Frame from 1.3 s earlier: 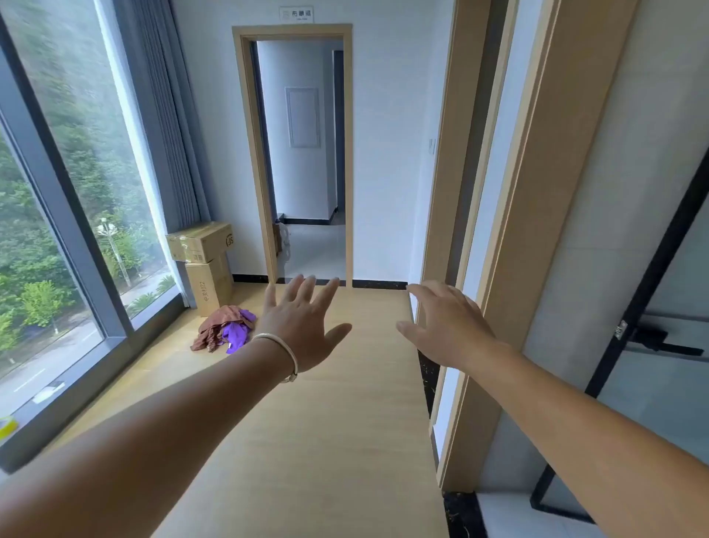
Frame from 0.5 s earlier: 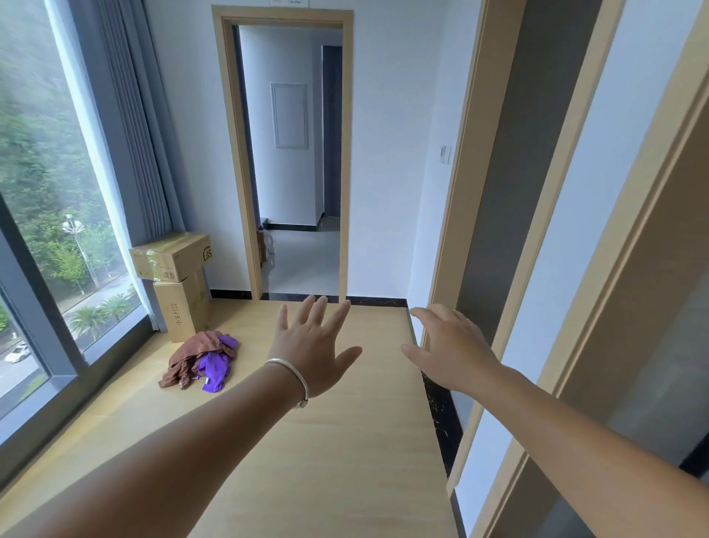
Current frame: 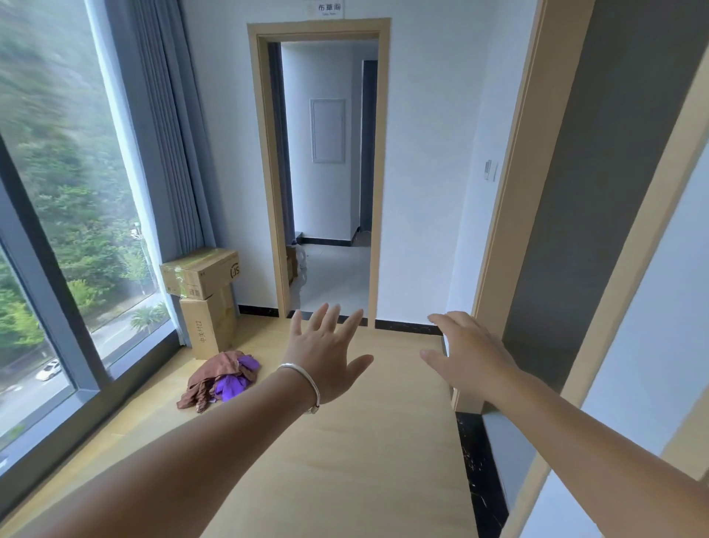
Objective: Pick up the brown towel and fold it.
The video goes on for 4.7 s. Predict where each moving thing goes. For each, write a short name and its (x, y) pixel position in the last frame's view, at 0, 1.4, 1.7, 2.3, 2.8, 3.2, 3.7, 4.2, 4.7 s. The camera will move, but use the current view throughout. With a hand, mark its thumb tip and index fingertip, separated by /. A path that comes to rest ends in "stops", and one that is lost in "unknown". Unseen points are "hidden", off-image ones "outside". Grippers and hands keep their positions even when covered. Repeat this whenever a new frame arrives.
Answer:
left hand: (372, 351)/(360, 304) (388, 237)/(383, 220) (395, 226)/(391, 210) (385, 215)/(380, 204) (341, 207)/(335, 198) (288, 222)/(277, 215) (256, 253)/(241, 253) (237, 297)/(223, 302) (236, 347)/(222, 349)
right hand: (421, 345)/(428, 313) (410, 239)/(416, 228) (415, 224)/(419, 216) (400, 213)/(401, 207) (352, 207)/(351, 201) (301, 216)/(296, 213) (264, 241)/(254, 240) (245, 283)/(233, 283) (235, 329)/(222, 331)

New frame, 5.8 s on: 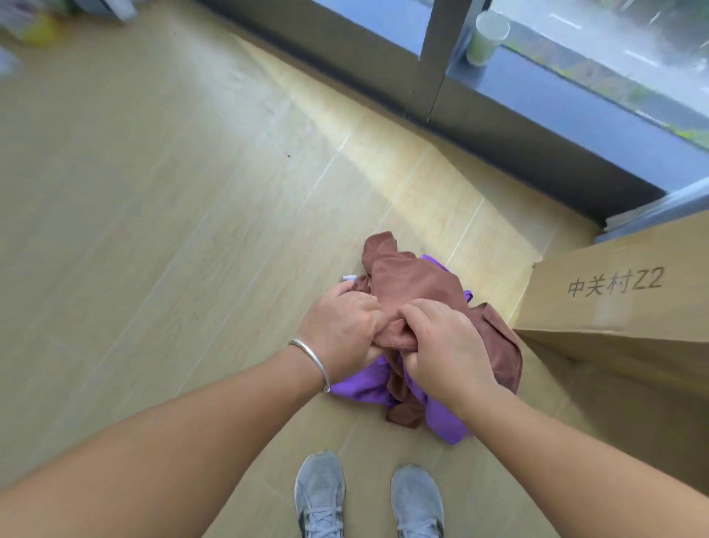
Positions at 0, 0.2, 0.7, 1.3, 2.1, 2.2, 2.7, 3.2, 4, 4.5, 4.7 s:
brown towel: (408, 286) (376, 268) hidden hidden outside outside hidden outside outside (115, 500) (122, 491)
left hand: (375, 344)/(373, 334) (356, 301)/(346, 303) outside outside outside outside unknown
right hand: (412, 353)/(404, 328) (397, 298)/(380, 278) unknown

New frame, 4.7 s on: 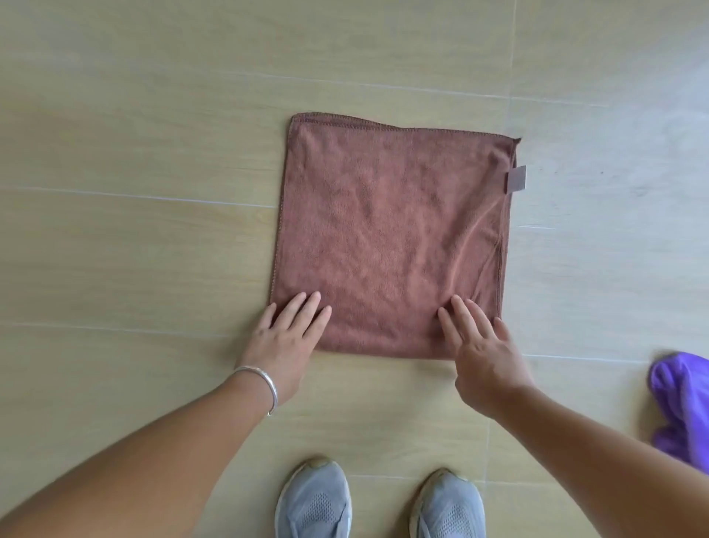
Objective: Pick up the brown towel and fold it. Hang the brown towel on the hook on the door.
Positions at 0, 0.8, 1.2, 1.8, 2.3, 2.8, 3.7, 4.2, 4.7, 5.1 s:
brown towel: (394, 238) (420, 232) hidden hidden hidden hidden hidden hidden hidden hidden
left hand: (298, 351)/(326, 299) (284, 266)/(293, 236) unknown
right hand: (462, 364)/(446, 305) (580, 269)/(549, 270) unknown

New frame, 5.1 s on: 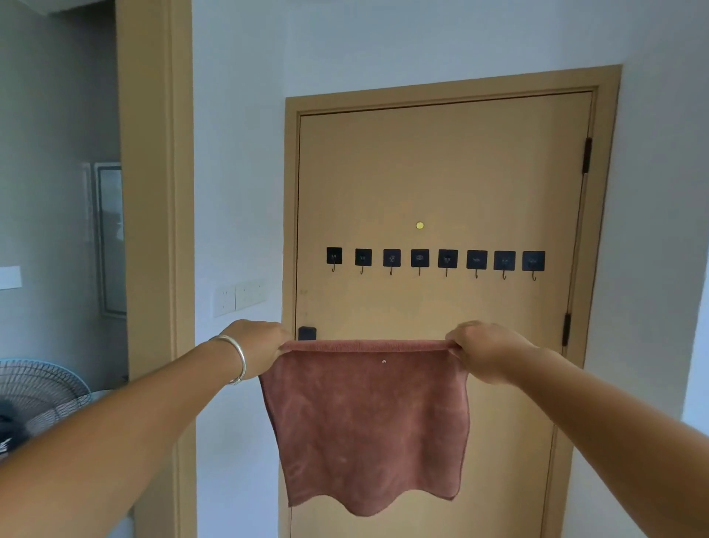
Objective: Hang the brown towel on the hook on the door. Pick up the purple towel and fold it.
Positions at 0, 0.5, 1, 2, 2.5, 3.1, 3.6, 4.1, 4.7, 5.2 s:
brown towel: (370, 424) (367, 363) (345, 342) (318, 298) (324, 294) (327, 298) (323, 280) hidden hidden hidden
left hand: (290, 341)/(277, 357) (302, 299)/(293, 309) (294, 301)/(285, 311) (304, 274)/(309, 272) (321, 268)/(318, 269) (316, 289)/(320, 286) (380, 267)/(389, 257) (473, 288)/(479, 269) (562, 327)/(581, 304) (606, 437)/(655, 411)
right hand: (452, 343)/(454, 359) (419, 296)/(420, 308) (386, 299)/(389, 309) (353, 275)/(345, 276) (348, 273)/(347, 267) (346, 301)/(343, 295) (414, 272)/(413, 270) (504, 296)/(514, 288) (597, 354)/(628, 344) (583, 503)/(646, 515)

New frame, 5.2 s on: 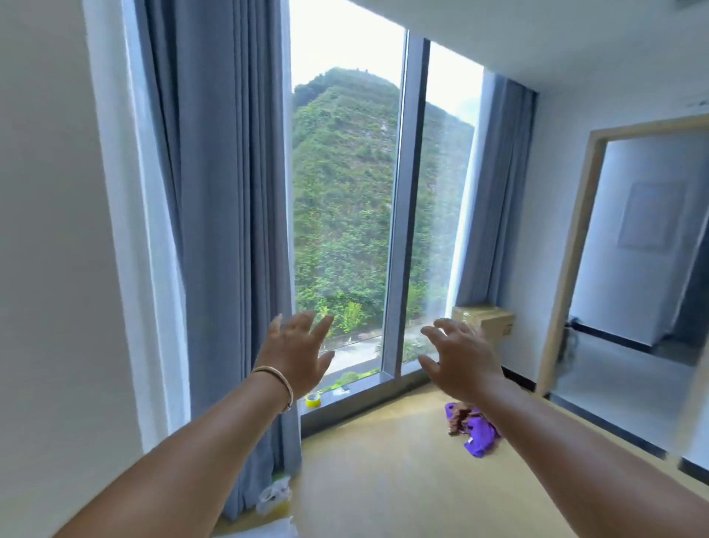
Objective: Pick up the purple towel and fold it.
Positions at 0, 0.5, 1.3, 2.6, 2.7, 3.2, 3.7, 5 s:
left hand: (333, 348)/(331, 308) (511, 354)/(511, 319) (706, 388)/(707, 359) (698, 319)/(701, 301) outside outside outside (661, 295)/(655, 286)
right hand: (418, 355)/(421, 328) (606, 379)/(608, 365) outside outside outside outside outside (693, 301)/(688, 294)

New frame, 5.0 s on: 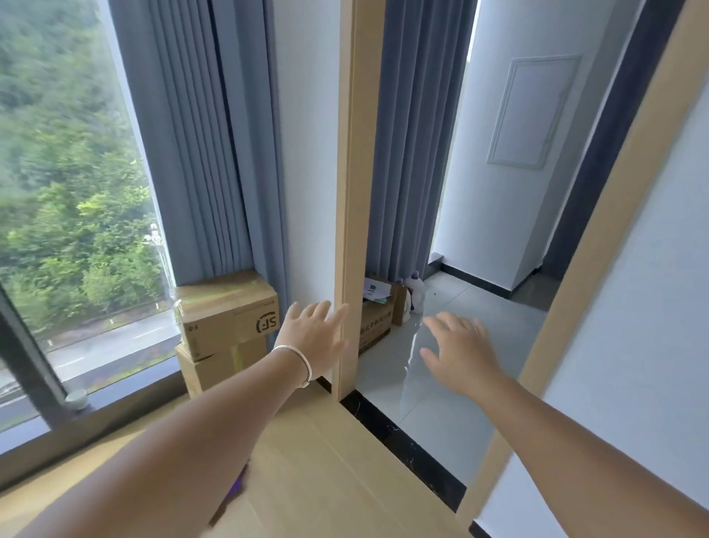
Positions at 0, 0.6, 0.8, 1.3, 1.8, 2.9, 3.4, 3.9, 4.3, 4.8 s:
purple towel: (202, 484) (202, 484) (202, 484) (202, 484) (202, 484) (183, 482) (124, 447) (56, 493) outside outside
left hand: (347, 334)/(346, 300) (226, 305)/(218, 284) (195, 320)/(185, 302) (153, 397)/(133, 394) (173, 464)/(155, 463) (169, 468)/(166, 474) (107, 430)/(108, 431) (3, 485)/(5, 483) outside outside
right hand: (424, 346)/(425, 317) (277, 297)/(274, 279) (242, 308)/(236, 292) (199, 367)/(184, 361) (208, 424)/(196, 419) (198, 484)/(199, 476) (127, 445)/(129, 444) (73, 480)/(71, 480) (92, 526)/outside outside

